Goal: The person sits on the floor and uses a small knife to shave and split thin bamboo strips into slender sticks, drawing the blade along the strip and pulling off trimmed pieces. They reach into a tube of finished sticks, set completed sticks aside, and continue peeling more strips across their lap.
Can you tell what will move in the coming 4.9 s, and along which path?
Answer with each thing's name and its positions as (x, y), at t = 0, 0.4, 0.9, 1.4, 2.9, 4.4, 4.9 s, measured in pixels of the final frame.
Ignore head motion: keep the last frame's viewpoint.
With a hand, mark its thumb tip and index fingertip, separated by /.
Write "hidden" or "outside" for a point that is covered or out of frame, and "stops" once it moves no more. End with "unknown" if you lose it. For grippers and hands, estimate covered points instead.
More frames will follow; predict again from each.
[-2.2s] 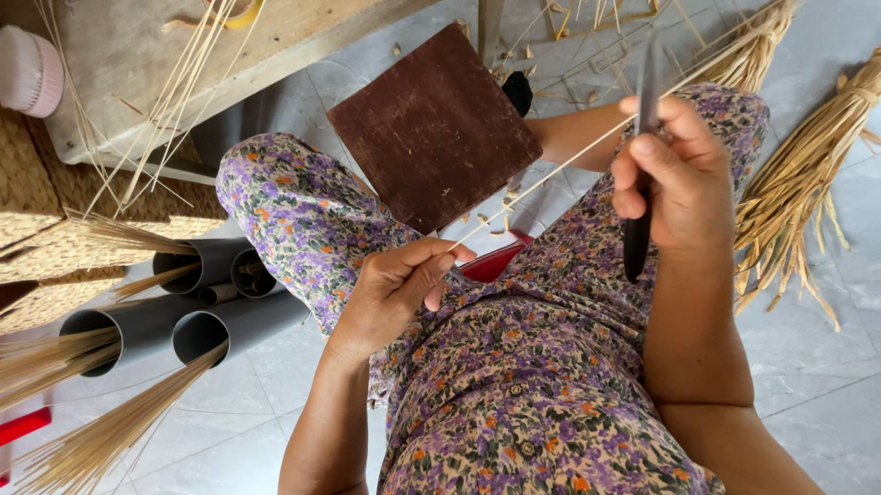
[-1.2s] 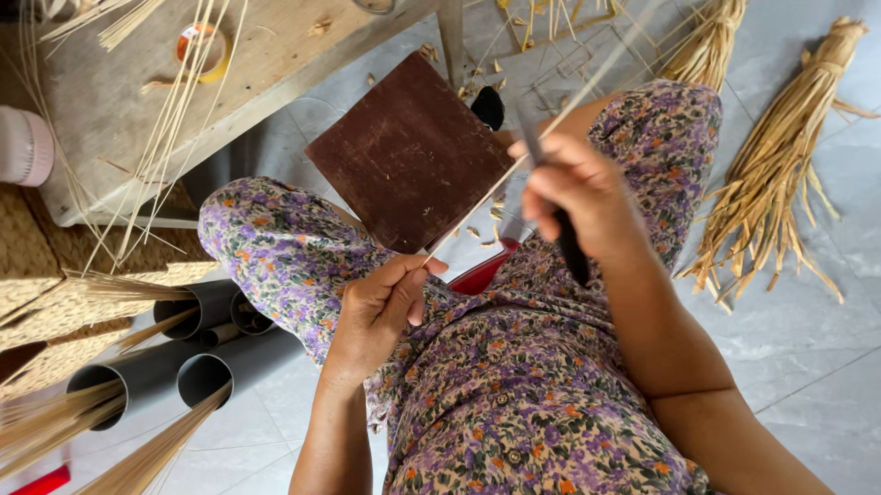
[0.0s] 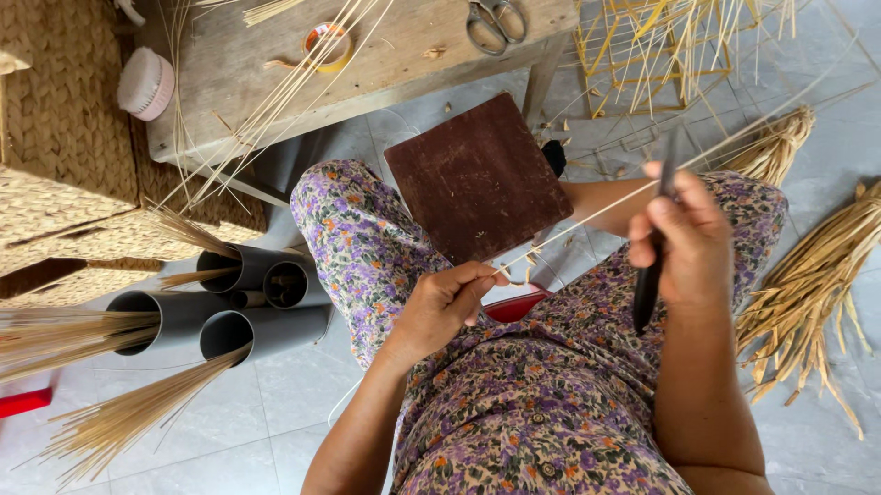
small knife with black handle: (658, 228) (599, 248) (622, 240) (536, 285) (620, 236) (627, 235) (616, 237)
long thin bamboo strip: (654, 183) (643, 173) (639, 186) (645, 184) (627, 189) stops
left hand: (492, 279)/(505, 282) (494, 276)/(509, 271) (483, 284)/(495, 284) (502, 273)/(511, 264) (479, 275)/(488, 275) (489, 274)/(505, 268) (486, 275)/(499, 274)
right hand: (647, 207)/(639, 176) (583, 234)/(569, 210) (616, 227)/(603, 202) (529, 277)/(511, 245) (606, 224)/(596, 197) (610, 224)/(601, 197) (605, 223)/(593, 200)

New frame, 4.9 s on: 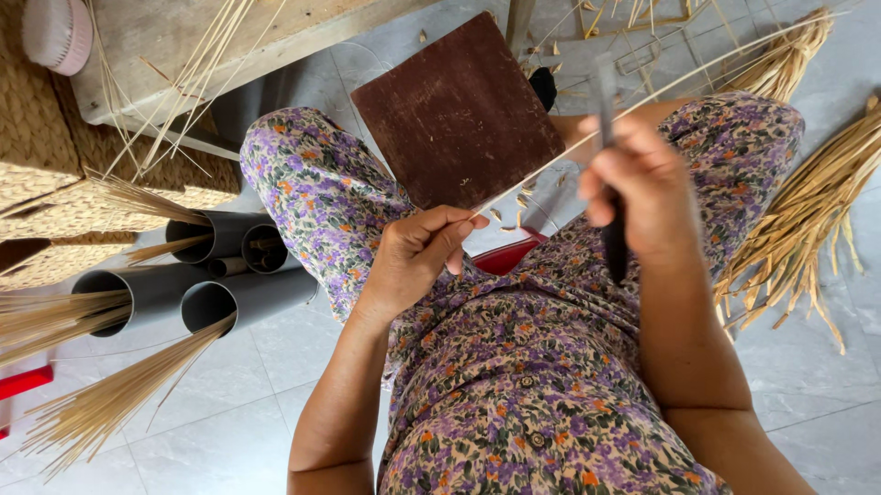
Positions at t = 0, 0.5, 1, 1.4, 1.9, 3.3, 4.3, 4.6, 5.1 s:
small knife with black handle: (610, 172) (598, 177) (591, 182) (555, 201) (518, 232) (568, 194) (571, 193) (570, 194) (600, 179)
long thin bamboo strip: (626, 113) (626, 113) (618, 111) (612, 107) (606, 111) (594, 124) (592, 129) (591, 131) (580, 137)
left hand: (468, 225)/(483, 223) (479, 222)/(498, 207) (480, 219)/(495, 219) (486, 217)/(502, 199) (477, 222)/(486, 214) (477, 215)/(468, 186) (485, 194)/(478, 174) (481, 180)/(476, 178) (362, 169)/(370, 169)
right hand: (597, 157)/(585, 130) (580, 166)/(565, 137) (579, 168)/(565, 142) (551, 189)/(534, 158) (513, 218)/(492, 191) (557, 182)/(540, 144) (560, 182)/(545, 146) (560, 184)/(545, 147) (588, 164)/(579, 125)

